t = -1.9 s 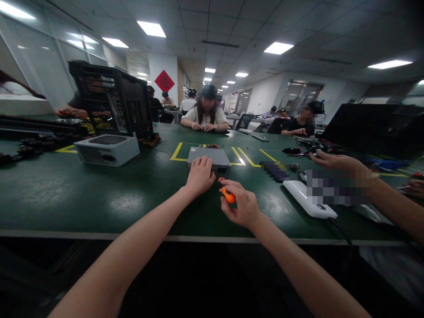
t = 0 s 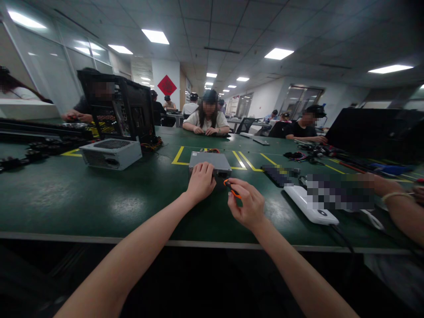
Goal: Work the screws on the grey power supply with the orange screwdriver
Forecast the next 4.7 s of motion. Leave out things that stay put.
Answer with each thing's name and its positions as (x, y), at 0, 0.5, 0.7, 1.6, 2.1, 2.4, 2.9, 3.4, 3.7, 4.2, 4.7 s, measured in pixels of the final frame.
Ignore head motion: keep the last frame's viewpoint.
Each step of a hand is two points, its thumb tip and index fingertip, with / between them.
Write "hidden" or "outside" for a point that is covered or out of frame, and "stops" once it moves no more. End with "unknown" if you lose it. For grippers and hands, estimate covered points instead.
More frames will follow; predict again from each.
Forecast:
orange and black screwdriver: (229, 185) (228, 185) (229, 184) (228, 185) (227, 183) (226, 184) (224, 183) (226, 183) (225, 187) (224, 188) (222, 194)
right hand: (231, 195)/(229, 187) (230, 196)/(227, 191) (230, 196)/(227, 192) (228, 195)/(225, 189) (228, 194)/(225, 188) (227, 195)/(223, 190) (227, 194)/(222, 187) (228, 193)/(226, 183) (224, 197)/(228, 193) (224, 201)/(223, 193) (222, 206)/(222, 198)

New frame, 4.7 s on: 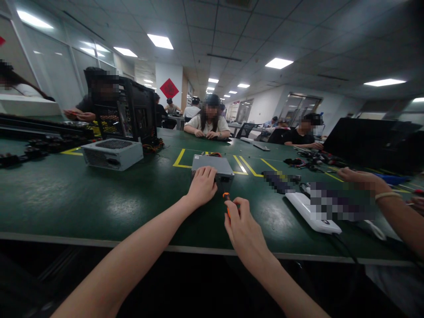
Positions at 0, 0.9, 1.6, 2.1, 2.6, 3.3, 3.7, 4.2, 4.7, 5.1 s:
right hand: (226, 211)/(226, 203) (226, 200)/(221, 200) stops

